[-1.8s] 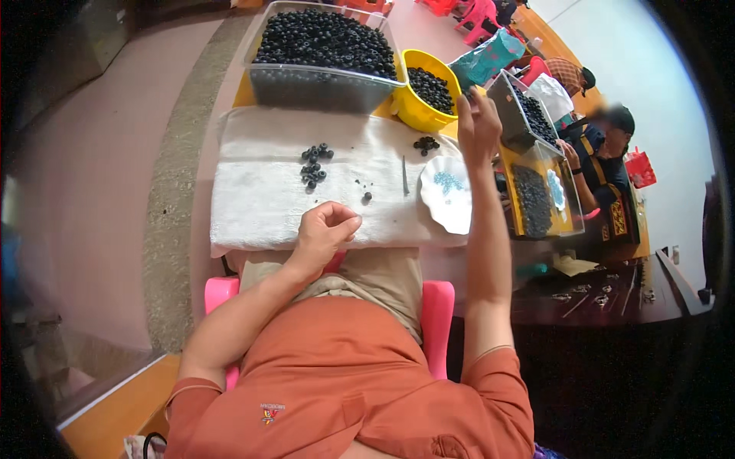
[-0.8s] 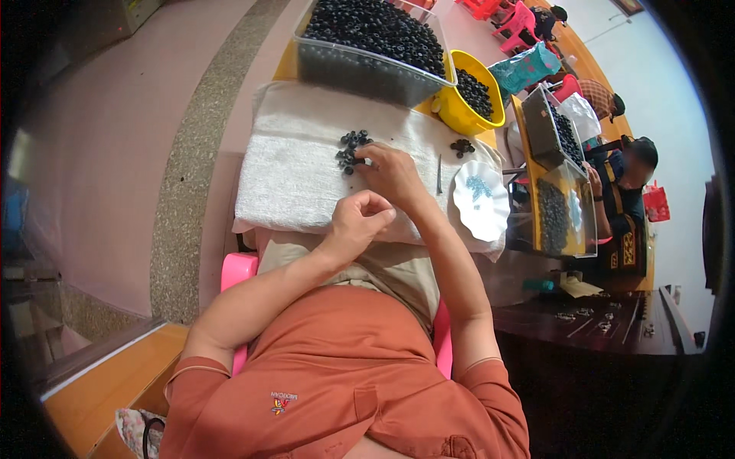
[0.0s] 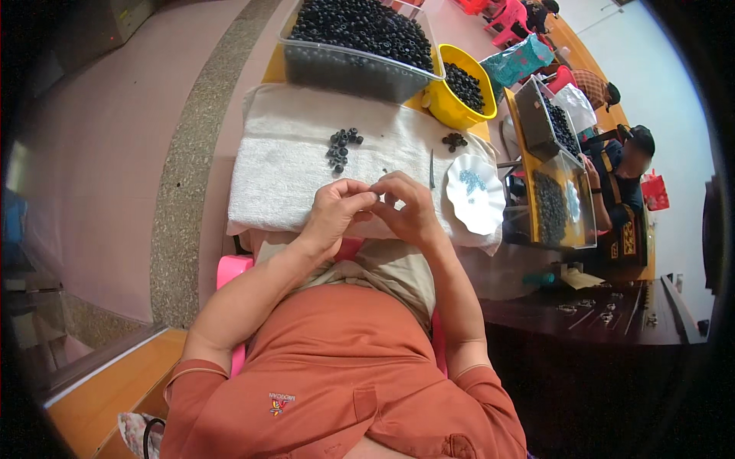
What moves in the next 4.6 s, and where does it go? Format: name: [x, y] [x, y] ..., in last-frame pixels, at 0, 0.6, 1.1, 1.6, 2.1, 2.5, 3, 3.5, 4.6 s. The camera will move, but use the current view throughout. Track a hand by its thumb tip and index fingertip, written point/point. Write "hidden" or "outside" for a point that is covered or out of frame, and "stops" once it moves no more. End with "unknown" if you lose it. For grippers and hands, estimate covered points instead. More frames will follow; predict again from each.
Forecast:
tiny translucent blue insert: hidden hidden hidden hidden hidden hidden hidden [470, 195] [397, 221]
right hand: [372, 204]/[375, 189] [377, 211]/[383, 203] [439, 201]/[441, 191] [478, 205]/[475, 196] [474, 203]/[476, 201] [474, 205]/[474, 199] [469, 207]/[472, 201] [471, 199]/[468, 193] [403, 223]/[400, 223]

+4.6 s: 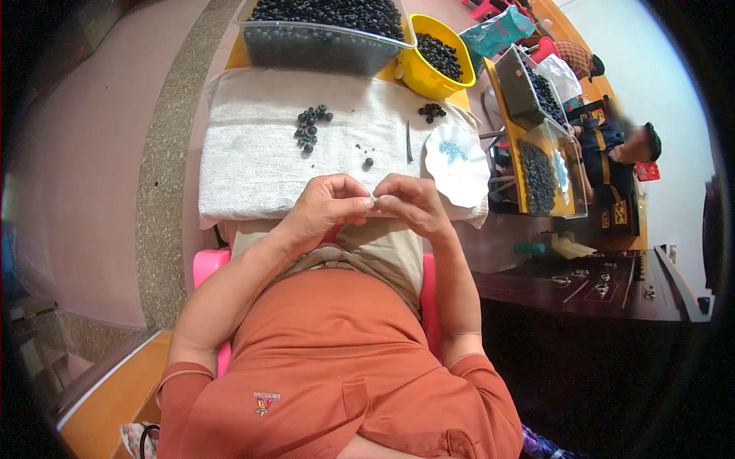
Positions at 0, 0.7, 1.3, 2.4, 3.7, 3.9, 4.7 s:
left hand: [369, 201]/[367, 198] [369, 203]/[366, 199] [359, 185]/[356, 182] [356, 178]/[350, 175] stops
right hand: [380, 201]/[377, 200] [377, 203]/[371, 201] [368, 196]/[365, 179] [329, 146]/[322, 133] [344, 148]/[337, 141] stops

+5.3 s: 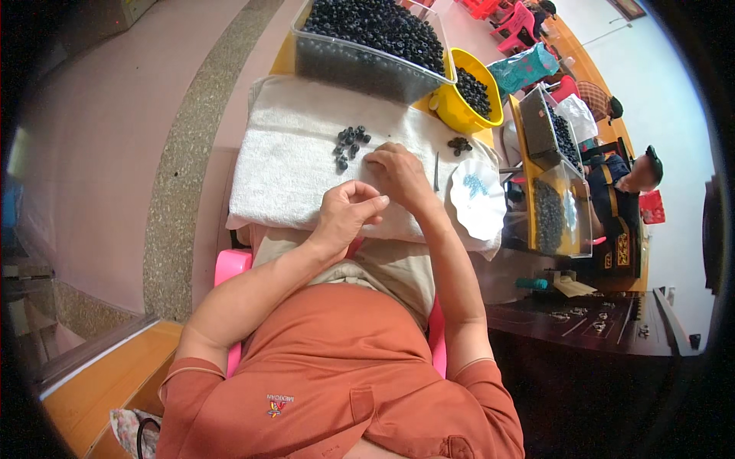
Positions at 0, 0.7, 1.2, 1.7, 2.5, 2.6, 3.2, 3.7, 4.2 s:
right hand: [374, 165]/[369, 161] [375, 164]/[372, 161] [380, 170]/[376, 163] [380, 168]/[375, 160] [381, 168]/[376, 159] [380, 168]/[377, 161] [389, 189]/[387, 185] [393, 195]/[390, 191] [389, 203]/[389, 193]

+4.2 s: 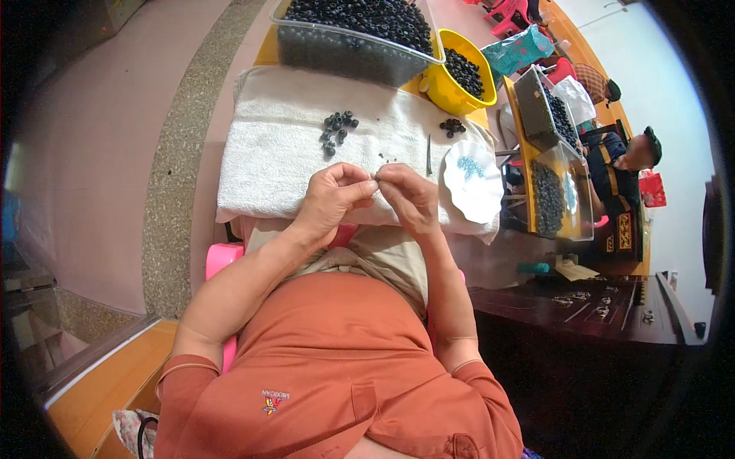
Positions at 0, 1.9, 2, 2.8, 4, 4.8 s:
right hand: [380, 189]/[379, 178] [373, 192]/[376, 175] [374, 192]/[377, 174] [377, 184]/[384, 169] [364, 145]/[359, 131] [369, 150]/[369, 138]

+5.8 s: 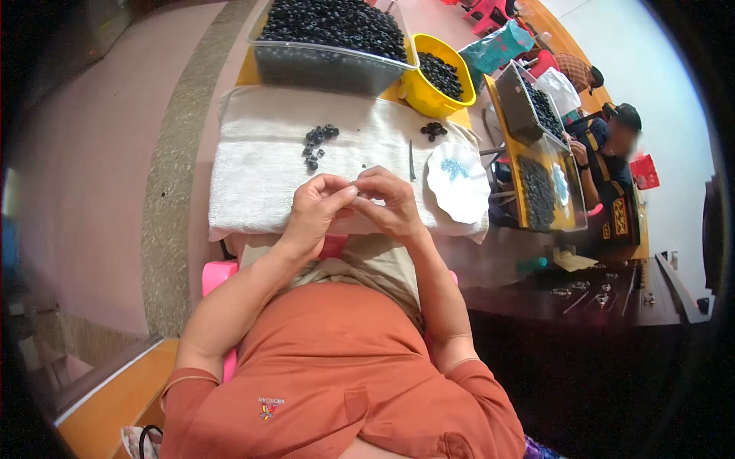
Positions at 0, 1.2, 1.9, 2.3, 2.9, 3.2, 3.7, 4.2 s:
tiny translucent blue insert: hidden hidden [456, 186] [454, 184] [428, 206] [433, 206] hidden hidden
left hand: [351, 189]/[349, 186] [355, 195]/[351, 192] [356, 198]/[351, 195] [363, 202]/[365, 197] [426, 205]/[425, 210] [429, 204]/[428, 210] [432, 202]/[430, 208] [437, 198]/[433, 203]
right hand: [353, 202]/[355, 187] [454, 191]/[452, 187] [456, 191]/[456, 189] [453, 189]/[452, 185] [431, 209]/[432, 202] [435, 211]/[437, 204] [436, 204]/[432, 202] [441, 197]/[437, 196]

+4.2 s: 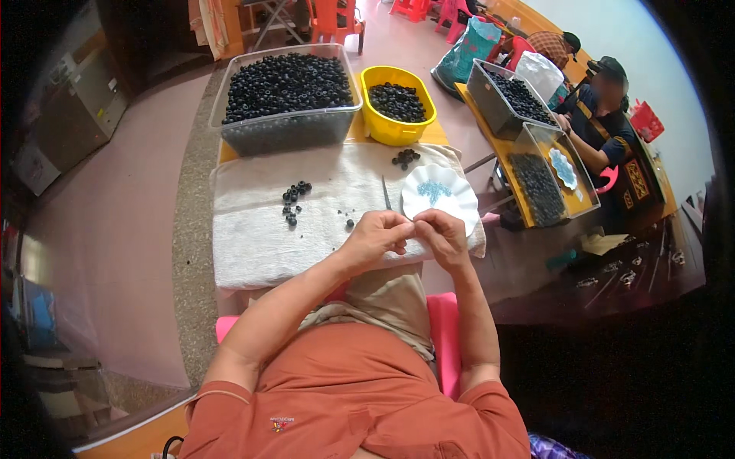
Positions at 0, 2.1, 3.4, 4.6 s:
left hand: [412, 226]/[413, 232] [380, 259]/[381, 257] [350, 246]/[351, 241] [344, 241]/[343, 239]
right hand: [418, 224]/[415, 224] [390, 262]/[389, 262] [314, 210]/[310, 200] [328, 209]/[320, 202]

